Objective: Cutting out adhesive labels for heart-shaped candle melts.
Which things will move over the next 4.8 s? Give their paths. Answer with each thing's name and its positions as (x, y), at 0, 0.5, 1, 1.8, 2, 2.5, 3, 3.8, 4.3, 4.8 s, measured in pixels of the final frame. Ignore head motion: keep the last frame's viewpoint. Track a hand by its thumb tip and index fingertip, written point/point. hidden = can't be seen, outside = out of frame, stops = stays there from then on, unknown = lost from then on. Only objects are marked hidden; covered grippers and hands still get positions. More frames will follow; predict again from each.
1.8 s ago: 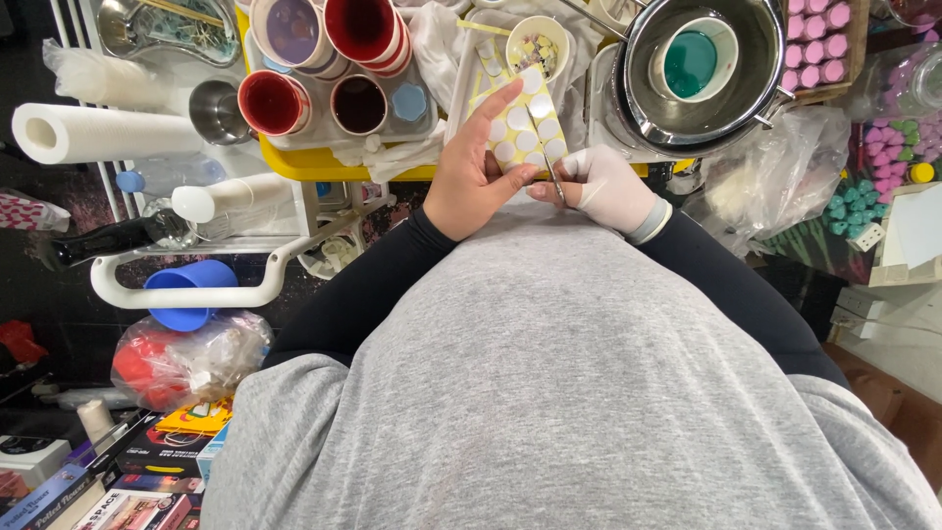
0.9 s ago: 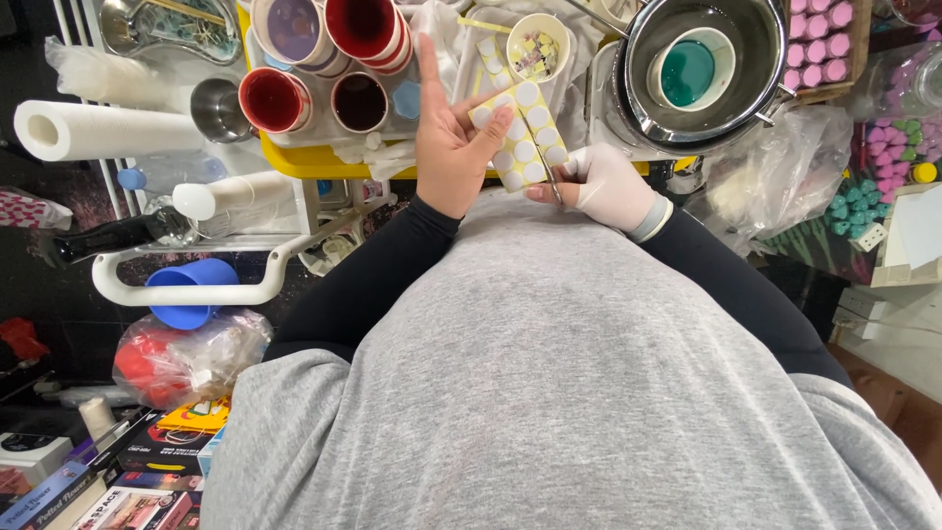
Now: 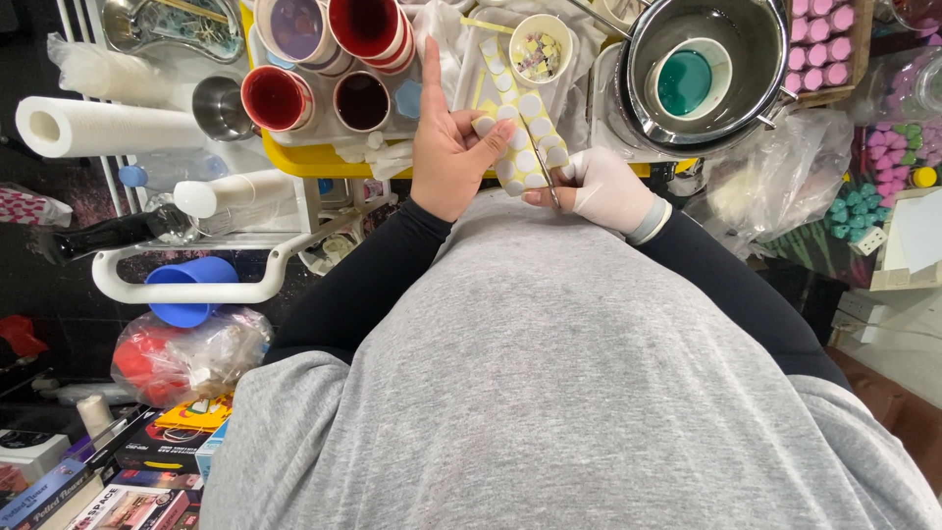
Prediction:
small metal scissors: (543, 168) (544, 170) (545, 170) (528, 147) (530, 145) (554, 139) (572, 139) (548, 170) stops
yellow sheet of round white labels: (523, 143) (526, 151) (524, 152) (509, 138) (503, 137) (505, 140) (511, 112) (519, 81) stops
left hand: (504, 123)/(425, 44) (509, 131)/(429, 49) (513, 140)/(435, 52) (502, 120)/(446, 43) (502, 116)/(447, 46) (505, 118)/(447, 48) (503, 131)/(509, 139) (505, 99)/(490, 67) (510, 104)/(495, 72) (508, 106)/(490, 75)
right hand: (530, 202)/(539, 201) (532, 206)/(542, 202) (534, 204)/(542, 206) (512, 172)/(531, 188) (514, 165)/(534, 185) (528, 167)/(529, 176) (541, 157)/(545, 161) (534, 205)/(549, 206) stops

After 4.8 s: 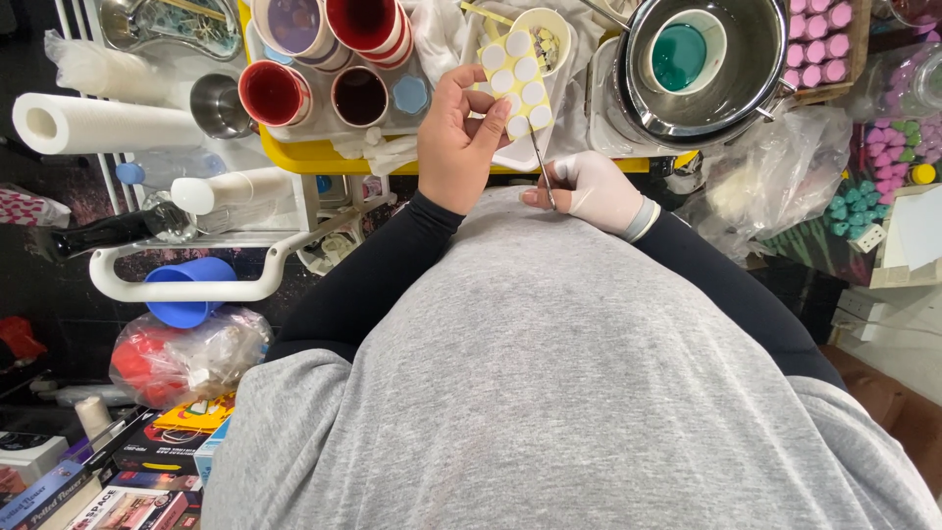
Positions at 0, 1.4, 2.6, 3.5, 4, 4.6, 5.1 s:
yellow sheet of round white labels: (517, 84) (517, 100) (521, 113) (526, 121) (527, 133) (526, 141) (523, 151)
left hand: (506, 104)/(487, 73) (511, 118)/(491, 81) (518, 132)/(495, 90) (522, 142)/(500, 95) (525, 149)/(511, 102) (504, 118)/(507, 128) (508, 126)/(509, 134)
right hand: (526, 201)/(548, 208) (531, 196)/(552, 203) (530, 192)/(555, 199) (539, 182)/(551, 192) (536, 192)/(553, 192) stops

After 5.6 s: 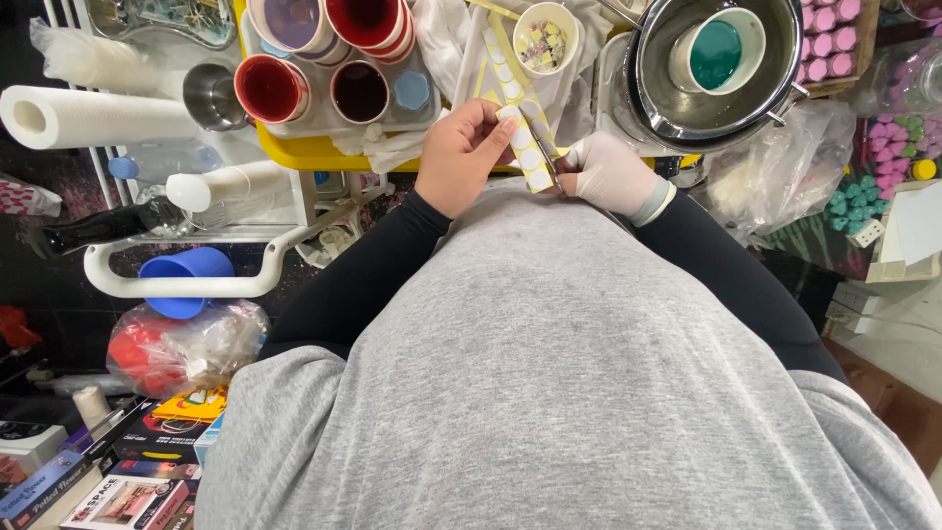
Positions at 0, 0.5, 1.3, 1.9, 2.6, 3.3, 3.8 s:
small metal scissors: (546, 156) (535, 149) (540, 135) (555, 161) (553, 170) stops
yellow sheet of round white labels: (525, 147) (517, 143) (498, 124) (507, 105) (529, 131) stops
left hand: (509, 124)/(511, 130) (506, 117)/(507, 126) (489, 100)/(484, 100) (499, 117)/(512, 79) (520, 143)/(495, 61) stops
right hand: (555, 186)/(553, 185) (541, 175)/(546, 182) (527, 163)/(543, 176) (547, 198)/(577, 211) (546, 209)/(573, 213) stops

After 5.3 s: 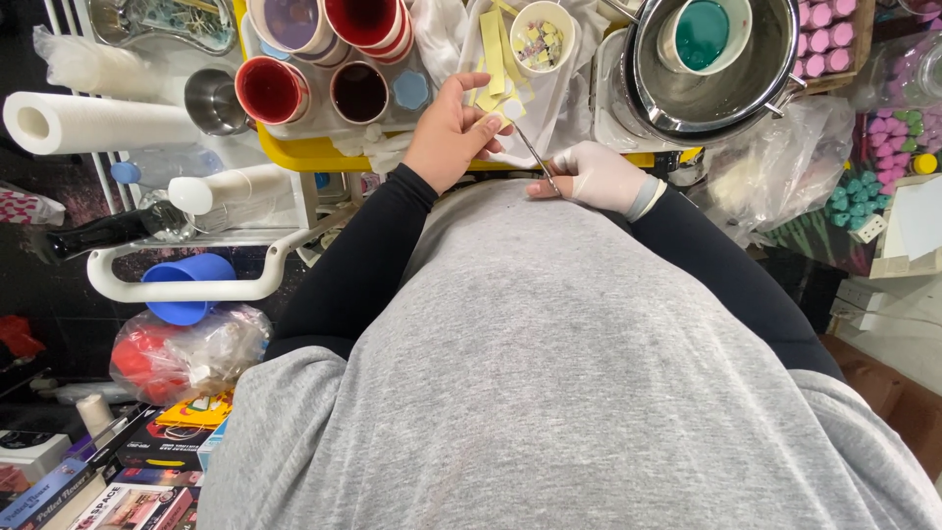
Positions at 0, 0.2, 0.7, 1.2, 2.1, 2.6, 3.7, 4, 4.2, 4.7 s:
yellow sheet of round white labels: (503, 115) (507, 111) (511, 116) (512, 116) (504, 127) (500, 103) (514, 118) (514, 120) (512, 120) (508, 134)
left hand: (496, 119)/(487, 82) (496, 120)/(491, 84) (503, 125)/(493, 76) (505, 128)/(493, 76) (505, 132)/(497, 80) (495, 117)/(495, 83) (510, 130)/(495, 80) stops

